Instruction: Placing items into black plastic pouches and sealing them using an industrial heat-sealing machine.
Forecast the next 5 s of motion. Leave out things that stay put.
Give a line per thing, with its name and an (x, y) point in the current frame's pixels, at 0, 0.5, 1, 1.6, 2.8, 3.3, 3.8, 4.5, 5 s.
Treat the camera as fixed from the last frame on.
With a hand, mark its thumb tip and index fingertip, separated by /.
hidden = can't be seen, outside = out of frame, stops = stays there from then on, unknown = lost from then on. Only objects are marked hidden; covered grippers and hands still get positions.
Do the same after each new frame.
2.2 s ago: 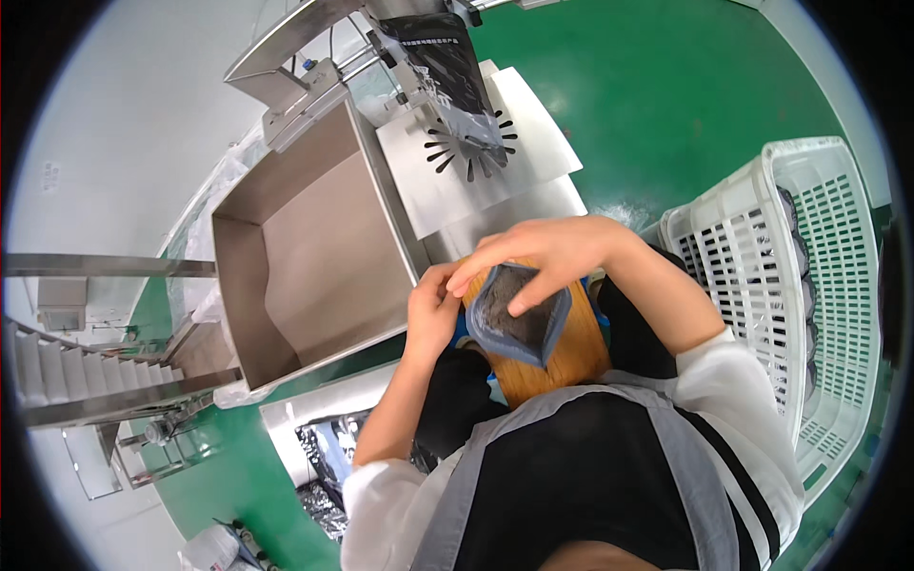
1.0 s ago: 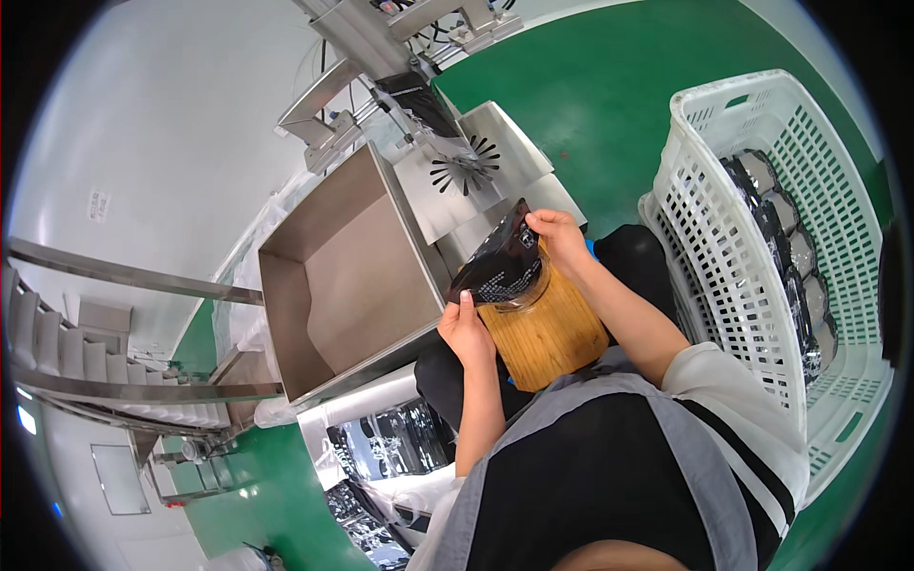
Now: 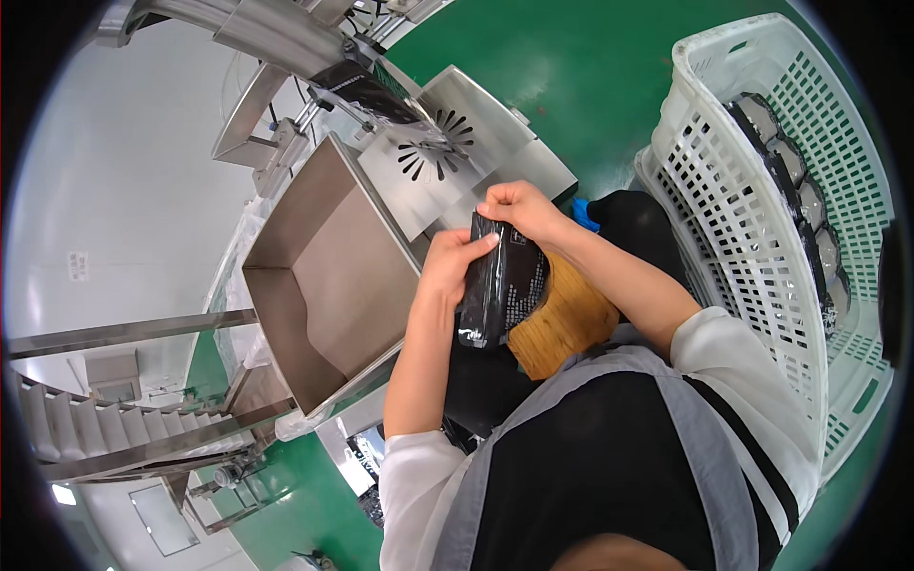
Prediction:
black plastic pouch with clear window: (500, 283) (511, 290) (517, 305) (818, 235) hidden hidden hidden hidden hidden
black plastic pouch with clear window: (368, 450) (368, 450) (368, 450) (368, 450) (368, 450) (408, 448) (413, 446) (392, 467) (389, 424)
left hand: (497, 239)/(499, 244) (458, 315)/(458, 320) (452, 290)/(450, 294) (611, 166)/(665, 107) (390, 422)/(389, 414) (436, 429)/(423, 437) (438, 437)/(437, 444) (384, 460)/(378, 463) (469, 406)/(455, 407)
right hand: (480, 209)/(498, 222) (527, 232)/(547, 242) (551, 297)/(568, 283) unknown

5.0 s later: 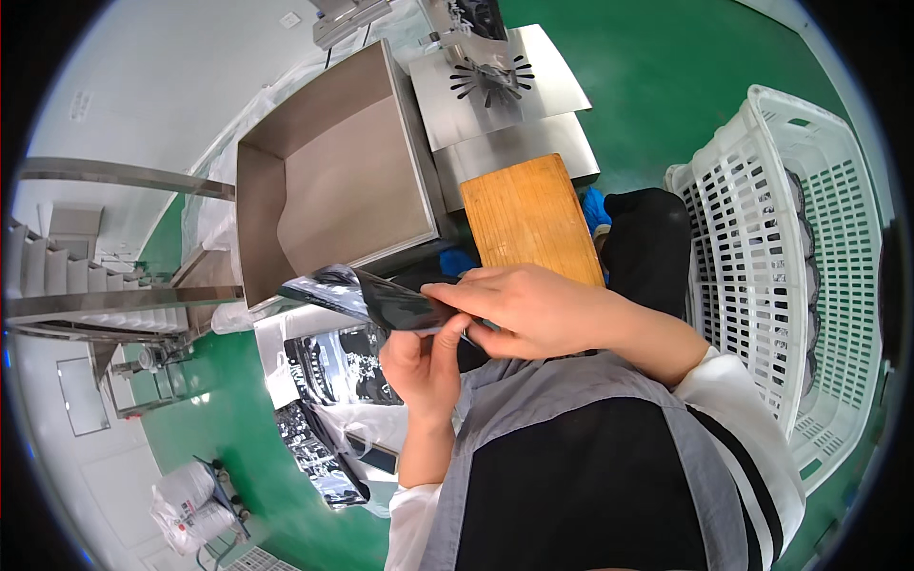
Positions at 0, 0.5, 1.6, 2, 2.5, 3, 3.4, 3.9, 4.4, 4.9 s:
black plastic pouch with clear window: (371, 298) (428, 241) (392, 170) (432, 136) (446, 72) (544, 99) (601, 49) (613, 55) (591, 60) (572, 85)
left hand: (457, 316)/(443, 311) (483, 268)/(460, 284) (380, 257)/(374, 272) (404, 223)/(399, 232) (411, 201)/(406, 212) (568, 108)/(543, 123) (645, 97)/(620, 97) (641, 102)/(619, 100) (626, 108)/(611, 115) (605, 119)/(595, 127)
right hand: (476, 329)/(442, 293) (509, 301)/(481, 264) (542, 204)/(536, 170) (547, 283)/(521, 260) (566, 131)/(575, 125) (618, 105)/(579, 89) (645, 118)/(645, 99) (642, 121)/(639, 118) (630, 119)/(635, 121) (644, 114)/(648, 108)

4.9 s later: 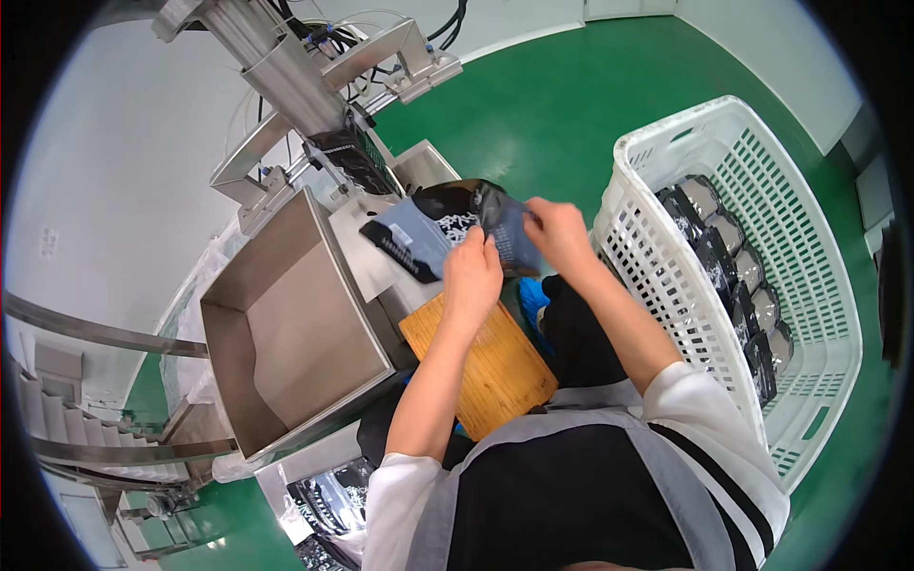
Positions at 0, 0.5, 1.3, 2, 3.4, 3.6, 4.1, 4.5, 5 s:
black plastic pouch with clear window: (360, 161) (360, 161) (360, 161) (360, 161) (365, 193) (377, 225) (433, 328) (420, 323) (420, 323)
black plastic pouch with clear window: (450, 231) (534, 241) (537, 297) (446, 273) (444, 244) (473, 278) (552, 377) (531, 297) (509, 262)
left hand: (493, 240)/(488, 250) (585, 318)/(580, 308) (453, 268)/(446, 268) (373, 296)/(386, 293) (419, 239)/(380, 220) (441, 267)/(390, 249) (466, 356)/(427, 332) (354, 153)/(307, 148) (341, 155)/(355, 119)
right hand: (527, 218)/(530, 211) (480, 237)/(482, 213) (501, 331)/(490, 230) (540, 279)/(520, 272) (367, 170)/(382, 163) (372, 205)/(389, 199) (470, 348)/(479, 340) (470, 227)/(473, 215) (448, 207)/(461, 204)

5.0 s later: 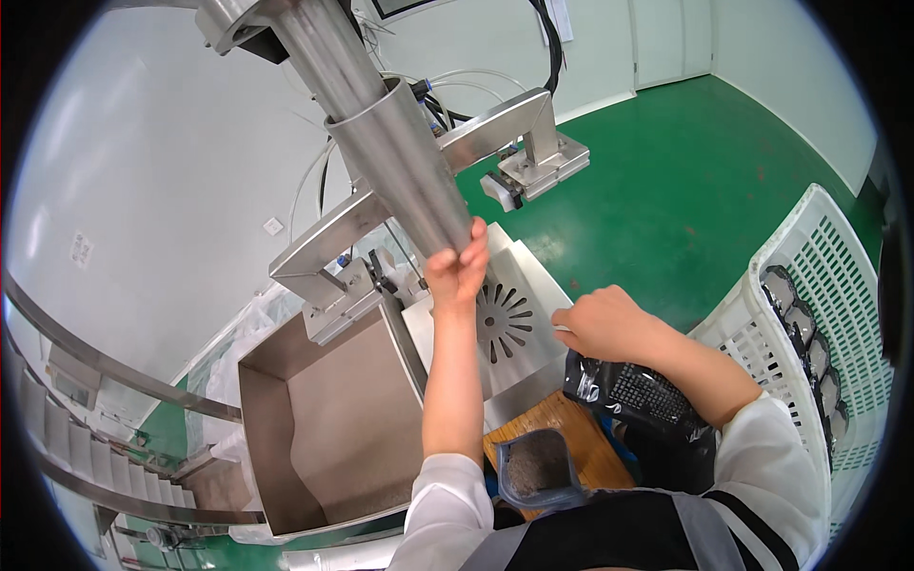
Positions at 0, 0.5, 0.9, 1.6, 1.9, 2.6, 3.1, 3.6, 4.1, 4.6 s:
black plastic pouch with clear window: (538, 468) (538, 468) (538, 468) (538, 468) (538, 468) (538, 468) (538, 468) (539, 465) (528, 452) (519, 441)
black plastic pouch with clear window: (638, 400) (530, 323) (475, 282) (504, 300) (484, 284) (465, 277) stops
left hand: (443, 254)/(457, 208) (459, 312)/(472, 303) (444, 277)/(443, 275) (439, 291)/(438, 285) (433, 272)/(426, 268) (424, 331)/(414, 319) (409, 317)/(412, 316) (570, 503)/(514, 473) (519, 470)/(510, 458) (500, 453)/(506, 450)
right hand: (567, 329)/(579, 324) (517, 210)/(508, 205) (496, 310)/(508, 289) (502, 251)/(507, 241) (487, 228)/(494, 210) (488, 278)/(508, 283) (506, 287)/(521, 299) (515, 454)/(474, 454) (515, 396)/(529, 400) (543, 406)/(534, 408)

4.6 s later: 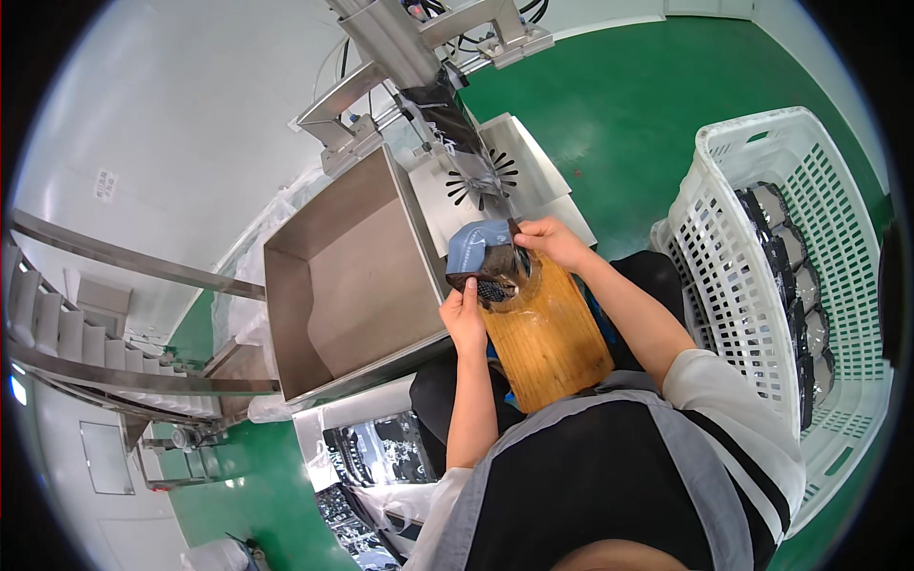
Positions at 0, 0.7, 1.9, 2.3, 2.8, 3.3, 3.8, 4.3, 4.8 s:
black plastic pouch with clear window: (488, 264) (512, 281) (521, 292) (528, 326) (608, 320) hidden (827, 416) (829, 352) (796, 440)
left hand: (475, 279)/(483, 281) (455, 264)/(481, 273) (468, 307)/(468, 308) (468, 299)/(470, 301) (414, 253)/(432, 244) (502, 278)/(509, 271) (506, 290)/(506, 287) (518, 300)/(520, 302) (533, 295)/(534, 301)
right hand: (515, 241)/(508, 244) (509, 221)/(516, 241) (548, 249)/(564, 260) (525, 314)/(536, 301) (716, 318)/(718, 303) unknown

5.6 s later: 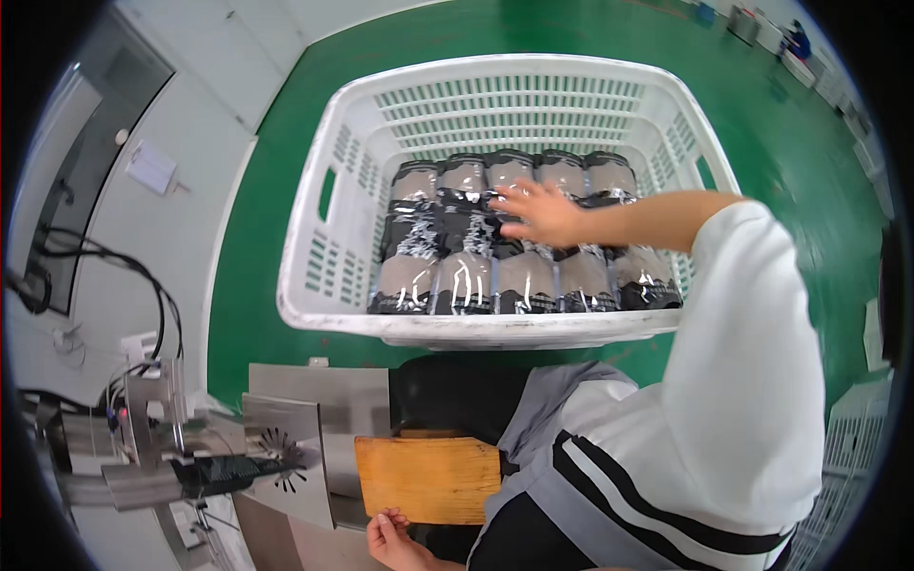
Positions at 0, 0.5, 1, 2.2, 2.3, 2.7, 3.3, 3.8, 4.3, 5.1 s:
black plastic pouch with clear window: hidden hidden outside outside outside outside (346, 540) (375, 539) (383, 549) (327, 522)
left hand: (382, 513)/(386, 509) outside outside outside outside (416, 548)/(422, 566) (433, 509)/(430, 515) (468, 491)/(462, 503) (326, 532)/(352, 532) (286, 504)/(300, 498)
right hand: (508, 237)/(499, 204) (466, 242)/(457, 229) (235, 354)/(236, 351) outside outside (386, 518)/(376, 516) (414, 547)/(399, 530) (386, 531)/(344, 503) (420, 526)/(376, 531) (270, 432)/(276, 451)

